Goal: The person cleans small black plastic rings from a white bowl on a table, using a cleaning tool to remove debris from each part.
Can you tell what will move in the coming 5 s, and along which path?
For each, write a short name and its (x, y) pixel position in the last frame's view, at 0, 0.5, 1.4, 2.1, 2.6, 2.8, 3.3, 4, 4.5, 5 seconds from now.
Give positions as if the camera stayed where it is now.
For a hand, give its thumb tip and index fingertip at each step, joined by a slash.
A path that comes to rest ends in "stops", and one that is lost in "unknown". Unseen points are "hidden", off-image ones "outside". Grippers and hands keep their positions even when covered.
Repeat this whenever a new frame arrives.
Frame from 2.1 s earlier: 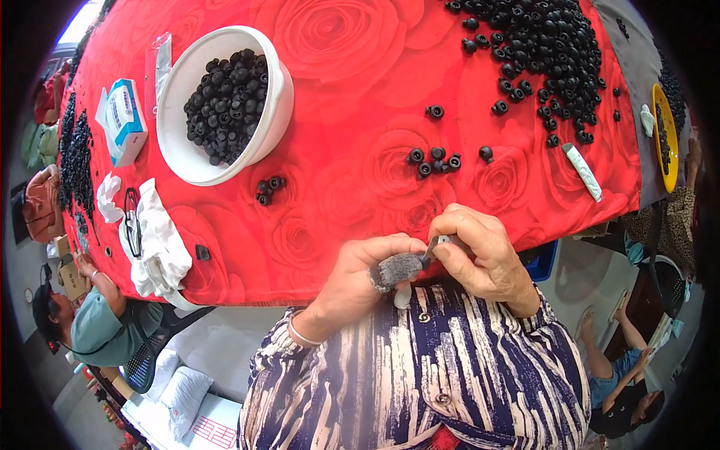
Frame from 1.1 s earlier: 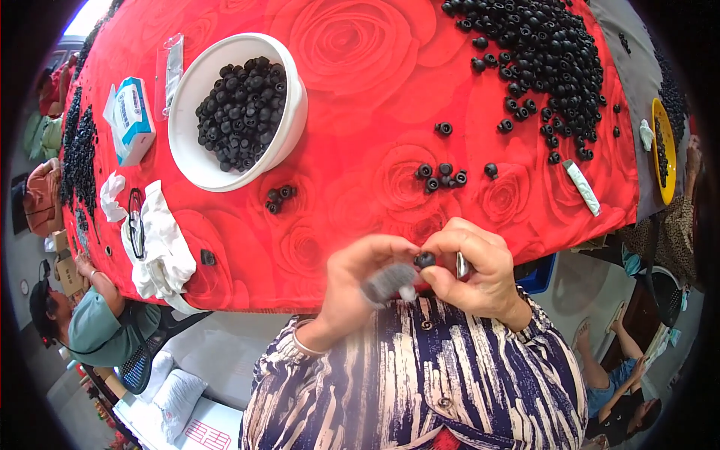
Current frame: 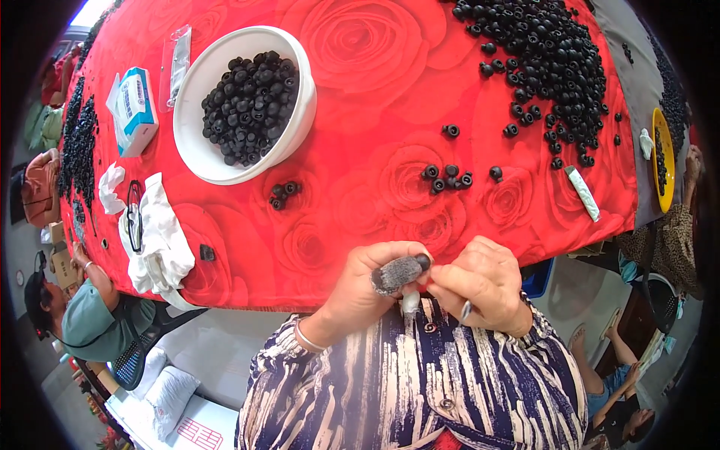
small metal scraping blade: (466, 309) (441, 255) (436, 252) (424, 287) (448, 281) (450, 284) (458, 279) (454, 267) (450, 266) (475, 259)
small black plastic ring: (423, 261) (423, 270) (424, 268) (419, 249) (418, 247) (418, 248) (402, 230) hidden hidden hidden
small black plastic ring: (431, 172) (431, 172) (431, 172) (431, 172) (431, 172) (431, 172) (431, 172) (431, 172) (432, 169) (420, 194)
left hand: (411, 267)/(425, 253) (411, 272)/(426, 264) (409, 267)/(425, 257) (411, 256)/(425, 245) (412, 252)/(426, 248) (409, 243)/(424, 240) (390, 241)/(399, 225) (406, 180)/(405, 159) (420, 174)/(425, 159) (425, 203)/(416, 173)
right hand: (432, 285)/(438, 259) (443, 263)/(443, 249) (437, 261)/(438, 245) (430, 291)/(432, 274) (420, 260)/(425, 241) (420, 261)/(425, 250) (433, 251)/(441, 250) (433, 240)/(444, 235) (432, 239)/(440, 233) (444, 234)/(454, 229)

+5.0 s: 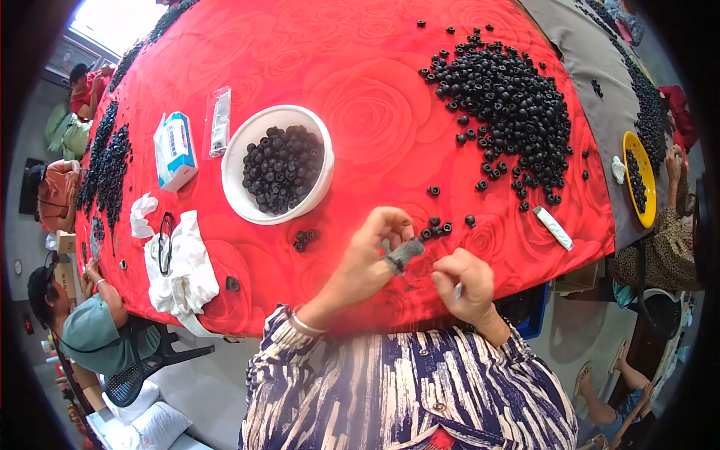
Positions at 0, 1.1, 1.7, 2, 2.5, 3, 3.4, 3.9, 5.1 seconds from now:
small metal scraping blade: (458, 290) (455, 315) (463, 334) (462, 316) (442, 293) (436, 290) (433, 288) stops
small black plastic ring: (411, 240) (422, 295) (429, 300) (427, 297) (428, 304) (427, 304) (425, 302) stops
left hand: (415, 248)/(408, 224) (414, 294)/(426, 289) (424, 311)/(434, 299) (420, 310)/(431, 297) (420, 313)/(433, 301) (415, 310)/(428, 297) (414, 303)/(426, 296) stops
right hand: (432, 273)/(438, 266) (419, 304)/(419, 280) (430, 313)/(435, 298) (432, 319)/(439, 297) (445, 299)/(443, 286) (437, 298)/(437, 284) (433, 296)/(433, 285) stops

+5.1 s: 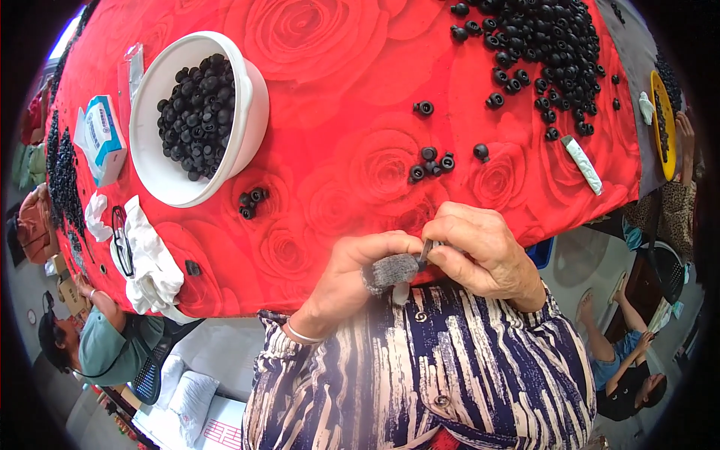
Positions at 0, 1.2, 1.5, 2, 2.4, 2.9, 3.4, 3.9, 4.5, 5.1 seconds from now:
small metal scraping blade: (428, 249) (451, 296) (458, 310) (439, 263) (431, 256) (450, 274) (450, 251) (460, 292) (465, 261) (436, 244)
small black plastic ring: (420, 262) (415, 260) (419, 264) (419, 271) (421, 268) (405, 244) (417, 244) (424, 270) (414, 258) (420, 260)
left hand: (408, 264)/(425, 254) (401, 261)/(421, 246) (403, 263)/(422, 246) (404, 274)/(422, 257) (404, 271)/(422, 256) (394, 255)/(409, 237) (403, 257)/(405, 232) (410, 277)/(425, 262) (407, 269)/(419, 247) (409, 269)/(424, 249)
right hand: (429, 256)/(429, 241) (409, 272)/(416, 254) (415, 277)/(425, 274) (437, 271)/(436, 256) (431, 264)/(432, 250) (436, 293)/(436, 272) (415, 256)/(420, 234) (420, 290)/(409, 258) (452, 280)/(445, 246) (435, 256)/(437, 239)

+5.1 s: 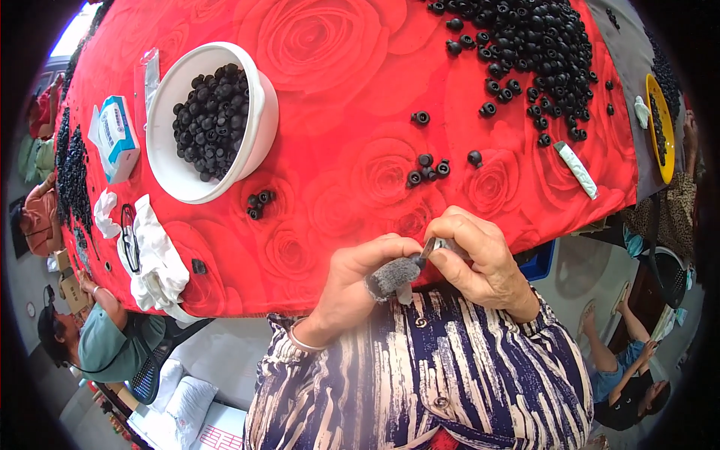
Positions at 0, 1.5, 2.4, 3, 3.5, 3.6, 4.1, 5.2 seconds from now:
small metal scraping blade: (432, 246) (450, 282) (474, 238) (471, 261) (468, 288) (469, 294) (437, 250) (427, 247)
small black plastic ring: (417, 262) (410, 249) hidden hidden hidden hidden hidden hidden
small black plastic ring: (429, 173) (429, 173) (429, 173) (417, 247) (422, 267) (421, 268) (417, 263) (414, 260)
left hand: (406, 271)/(421, 252) (401, 252)/(418, 242) (414, 183)/(400, 164) (406, 250)/(408, 233) (411, 268)/(426, 251) (411, 271)/(425, 253) (413, 274)/(422, 260) (405, 268)/(419, 252)
right hand: (432, 258)/(433, 241) (410, 262)/(418, 248) (444, 217)/(454, 213) (432, 248)/(428, 227) (423, 271)/(421, 258) (423, 274)/(426, 259) (442, 255)/(435, 241) (427, 252)/(429, 238)

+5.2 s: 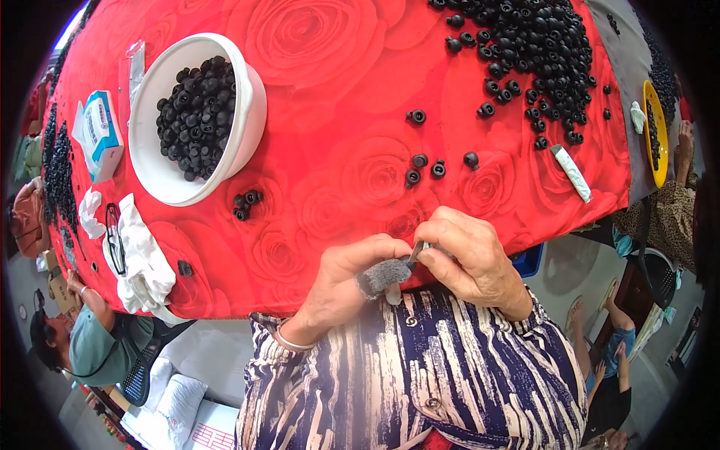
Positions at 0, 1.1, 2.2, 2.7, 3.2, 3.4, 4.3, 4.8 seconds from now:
small metal scraping blade: (420, 250) (434, 268) (426, 251) (420, 251) (434, 245) (443, 253) (450, 297) (423, 243)
left hand: (397, 270)/(411, 254) (392, 259)/(407, 242) (397, 275)/(411, 258) (395, 267)/(409, 254) (400, 264)/(400, 239) (395, 261)/(395, 243) (392, 264)/(407, 246) (396, 270)/(411, 254)
right hand: (420, 255)/(422, 240) (403, 266)/(402, 238) (427, 263)/(425, 243) (419, 259)/(419, 241) (410, 263)/(416, 238) (403, 264)/(410, 241) (416, 279)/(420, 253) (426, 250)/(425, 234)

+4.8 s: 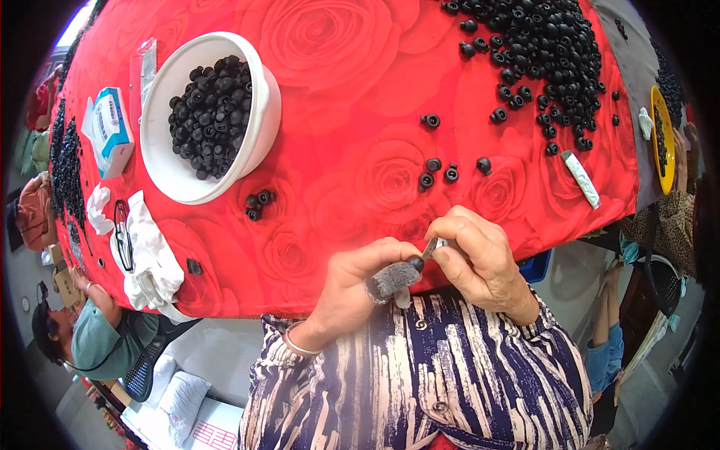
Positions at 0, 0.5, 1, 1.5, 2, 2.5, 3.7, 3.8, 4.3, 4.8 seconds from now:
small metal scraping blade: (433, 246) (429, 247) (426, 253) (446, 245) (450, 288) (489, 230) (481, 262) (466, 263) (462, 280) (468, 284)
small black plastic ring: (415, 263) (416, 264) (417, 266) (416, 251) (423, 260) (212, 153) hidden hidden hidden hidden
small black plastic ring: (433, 164) (433, 164) (433, 164) (433, 164) (433, 164) (433, 164) (401, 238) (410, 248) (414, 279) (416, 284)
left hand: (406, 273)/(421, 257) (408, 270)/(419, 258) (408, 274)/(422, 258) (404, 261)/(417, 244) (411, 266)/(429, 248) (209, 175)/(192, 149) (383, 228)/(405, 229) (389, 237)/(413, 236) (399, 270)/(419, 272) (405, 275)/(422, 270)
right hand: (437, 253)/(436, 237) (430, 255)/(432, 238) (428, 260)/(431, 247) (435, 258)/(438, 227) (422, 274)/(426, 259) (461, 212)/(469, 212) (431, 251)/(442, 218) (415, 263)/(419, 231) (413, 293)/(413, 267) (414, 298)/(413, 268)

